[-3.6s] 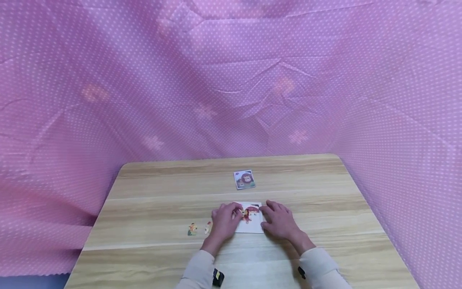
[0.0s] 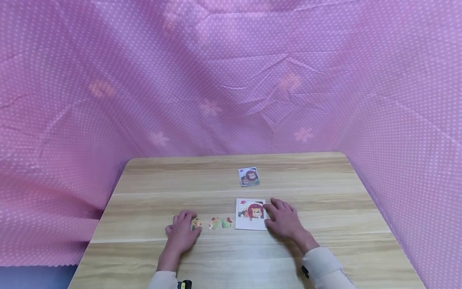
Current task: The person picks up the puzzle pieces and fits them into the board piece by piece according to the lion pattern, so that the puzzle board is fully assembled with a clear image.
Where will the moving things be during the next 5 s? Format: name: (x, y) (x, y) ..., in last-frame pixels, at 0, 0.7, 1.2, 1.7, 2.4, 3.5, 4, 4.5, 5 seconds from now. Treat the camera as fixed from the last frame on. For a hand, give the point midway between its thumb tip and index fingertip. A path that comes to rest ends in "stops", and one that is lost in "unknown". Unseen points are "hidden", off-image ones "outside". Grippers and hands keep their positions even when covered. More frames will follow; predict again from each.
orange and green lion cub puzzle piece: (197, 224) (195, 226) (193, 225) (204, 221) (236, 217) (242, 216) stops
left hand: (197, 220) (194, 226) (194, 224) (204, 218) (235, 217) (238, 215) (225, 214) (212, 218) (209, 224)

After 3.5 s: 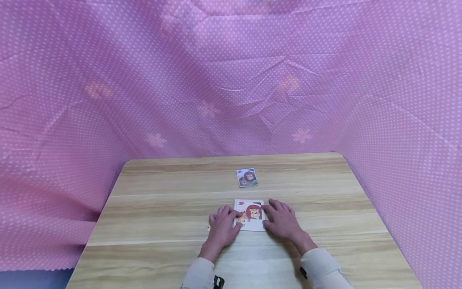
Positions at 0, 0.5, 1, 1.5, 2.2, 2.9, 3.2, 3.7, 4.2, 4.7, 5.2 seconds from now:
yellow, green and red puzzle piece: hidden hidden (212, 225) (213, 228) (216, 224) (246, 223) (253, 226) stops
left hand: (238, 219) (226, 219) (212, 223) (209, 229) (213, 223) (242, 221) (248, 223) (249, 226) (244, 223) (223, 225) (222, 228)

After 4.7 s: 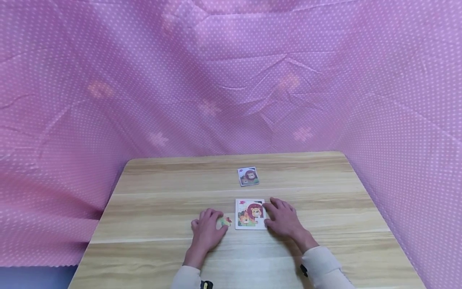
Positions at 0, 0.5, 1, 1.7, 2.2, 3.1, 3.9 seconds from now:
green puzzle piece with red tip: (227, 222) (226, 222) (231, 220) (248, 220) (253, 220) (257, 222) (258, 221)
left hand: (222, 220) (221, 222) (226, 219) (243, 215) (253, 218) (257, 219) (257, 217)

